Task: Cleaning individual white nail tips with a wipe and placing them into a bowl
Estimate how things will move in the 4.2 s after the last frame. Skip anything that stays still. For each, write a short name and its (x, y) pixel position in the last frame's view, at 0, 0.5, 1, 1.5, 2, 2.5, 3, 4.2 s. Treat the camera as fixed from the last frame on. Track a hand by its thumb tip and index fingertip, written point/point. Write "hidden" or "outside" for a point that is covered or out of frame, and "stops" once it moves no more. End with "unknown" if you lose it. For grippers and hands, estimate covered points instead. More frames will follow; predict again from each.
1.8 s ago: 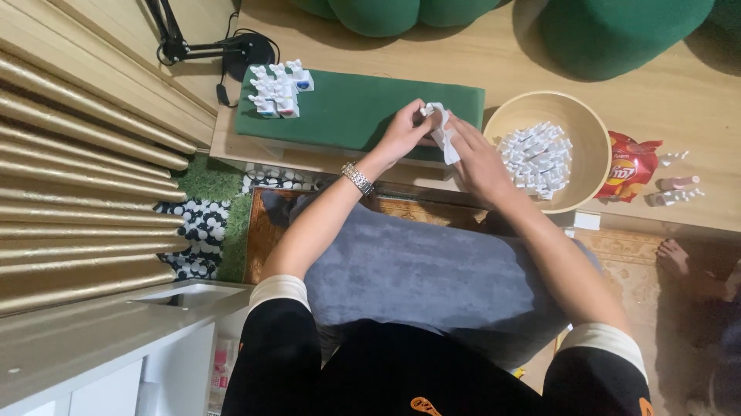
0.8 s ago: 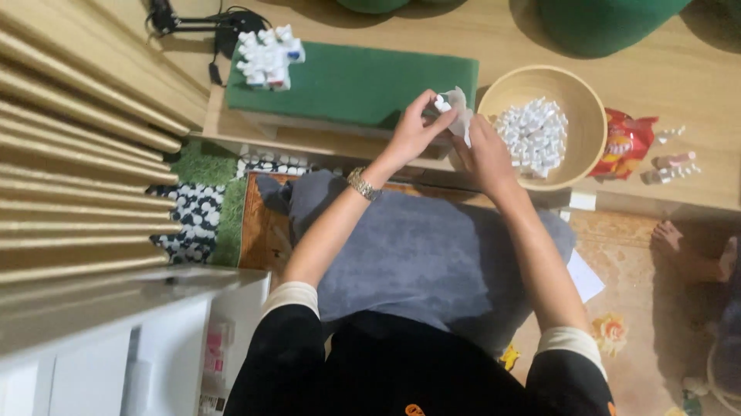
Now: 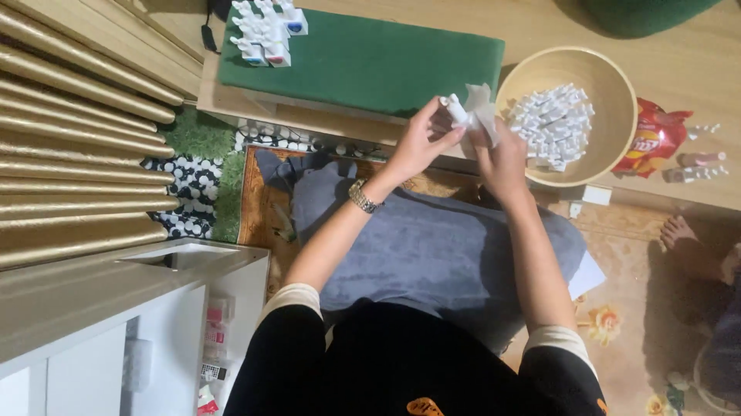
small white nail polish bottle: (456, 111) (457, 126) (437, 138) (458, 155) (468, 158) (452, 239) (476, 300) (541, 304)
white wipe: (480, 113) (477, 132) (461, 145) (463, 144) (474, 155) (458, 236) (466, 290) (537, 294)
left hand: (467, 132)/(459, 106) (465, 147)/(454, 129) (453, 156)/(438, 129) (452, 165)/(456, 147) (457, 176)/(464, 152) (429, 263)/(434, 242) (394, 292)/(387, 280) (312, 262)/(313, 270)
right hand: (472, 133)/(478, 129) (467, 132)/(463, 137) (462, 152)/(456, 150) (451, 165)/(451, 162) (459, 162)/(456, 168) (438, 247)/(448, 232) (455, 303)/(470, 285) (532, 293)/(536, 297)

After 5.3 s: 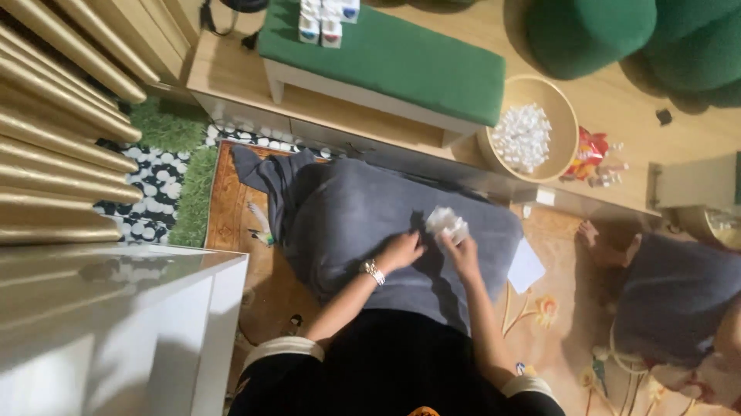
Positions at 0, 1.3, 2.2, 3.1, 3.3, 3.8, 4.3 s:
small white nail polish bottle: (452, 231) (413, 222) (474, 197) (468, 182) (454, 179) (455, 180) (433, 162)
white wipe: (445, 224) (418, 223) (477, 196) (482, 183) (491, 176) (476, 178) (461, 187)
left hand: (423, 246)/(418, 242) (416, 228)/(410, 217) (471, 213)/(472, 190) (470, 193)/(462, 173) (462, 190)/(448, 178) (452, 170)/(462, 179) (428, 161)/(430, 152)
right hand: (444, 234)/(449, 228) (422, 229)/(418, 230) (466, 206)/(468, 197) (489, 190)/(478, 185) (496, 188)/(488, 179) (474, 192)/(476, 167) (470, 198)/(463, 187)

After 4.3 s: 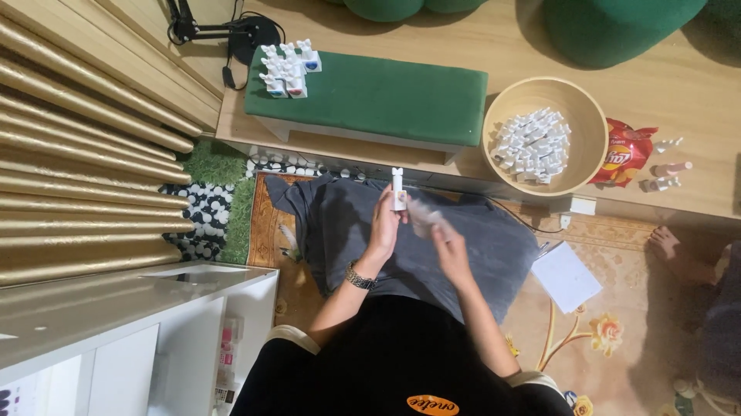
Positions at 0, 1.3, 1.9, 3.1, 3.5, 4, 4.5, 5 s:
small white nail polish bottle: (398, 193) (397, 193) (403, 207) (430, 216) (431, 215) (434, 217) (433, 223) (432, 225)
white wipe: (426, 217) (407, 212) (410, 208) (437, 221) (437, 218) (440, 225) (441, 215) (443, 216)
left hand: (390, 194)/(398, 183) (398, 201)/(400, 190) (407, 212)/(408, 198) (439, 228)/(431, 211) (440, 228)/(432, 214) (439, 233)/(433, 213) (439, 239)/(431, 219) (440, 240)/(429, 224)
right hand: (434, 228)/(429, 217) (419, 231)/(411, 213) (421, 242)/(413, 207) (441, 219)/(430, 205) (440, 221)/(428, 206) (445, 224)/(432, 224) (449, 220)/(425, 235) (451, 219)/(430, 246)

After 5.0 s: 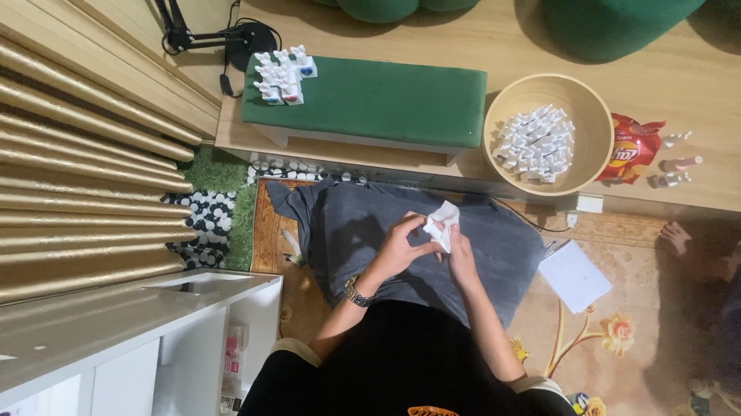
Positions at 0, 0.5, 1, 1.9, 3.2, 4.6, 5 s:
small white nail polish bottle: (434, 231) (434, 227) (436, 230) (437, 238) (416, 341) (415, 254) (418, 246)
white wipe: (446, 221) (444, 223) (449, 217) (453, 227) (435, 311) (431, 251) (438, 240)
left hand: (443, 247)/(431, 231) (442, 243)/(431, 226) (442, 243)/(431, 226) (444, 254)/(436, 232) (422, 361)/(418, 334) (420, 264)/(420, 251) (425, 255)/(424, 243)
right hand: (454, 223)/(433, 252) (448, 232)/(432, 236) (453, 226)/(439, 244) (451, 241)/(436, 240) (431, 323)/(423, 317) (418, 262)/(420, 258) (432, 248)/(425, 255)

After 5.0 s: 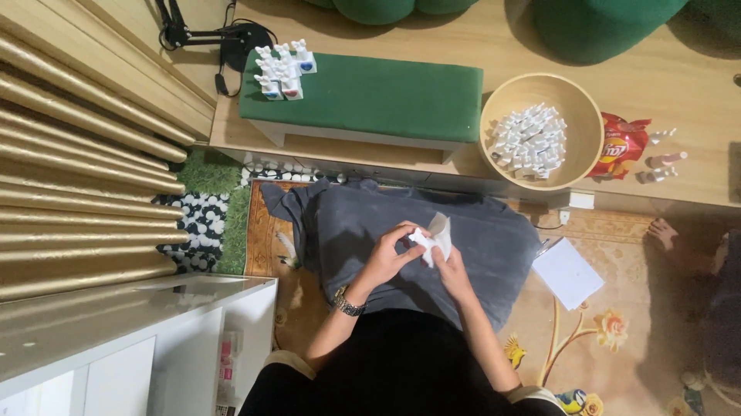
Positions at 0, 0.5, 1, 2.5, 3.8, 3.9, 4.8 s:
small white nail polish bottle: (421, 240) (423, 238) (438, 235) (406, 230) (413, 226) (406, 226) (405, 234)
white wipe: (439, 236) (439, 236) (451, 235) (448, 235) (423, 232) (416, 236) (435, 235)
left hand: (428, 249)/(427, 237) (431, 249)/(426, 238) (444, 245)/(441, 233) (409, 214)/(414, 221) (413, 221)/(424, 218) (407, 221)/(416, 220) (399, 219)/(412, 225)
right hand: (433, 245)/(426, 252) (430, 246)/(426, 254) (434, 247)/(434, 250) (457, 241)/(443, 256) (424, 251)/(421, 235) (419, 254)/(415, 244) (442, 242)/(432, 220)

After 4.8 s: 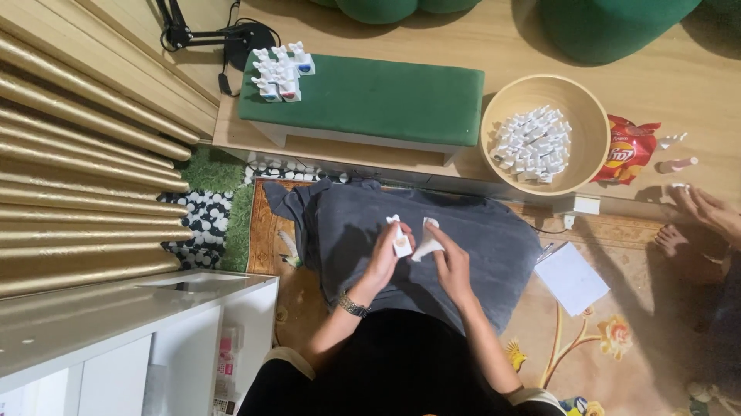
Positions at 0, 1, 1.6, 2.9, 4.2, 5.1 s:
small white nail polish bottle: (399, 238) (422, 272) (332, 273) (365, 306) (439, 156) (422, 159)
white wipe: (428, 240) (434, 275) (342, 269) (372, 295) (447, 154) (425, 160)
left hand: (394, 223)/(407, 230) (429, 274)/(427, 277) (331, 275)/(338, 273) (360, 292)/(373, 296) (439, 170)/(440, 147) (429, 174)/(422, 168)
right hand: (436, 248)/(426, 226) (426, 280)/(440, 254) (498, 301)/(515, 293) (497, 310)/(538, 297) (460, 163)/(460, 148) (437, 164)/(427, 153)

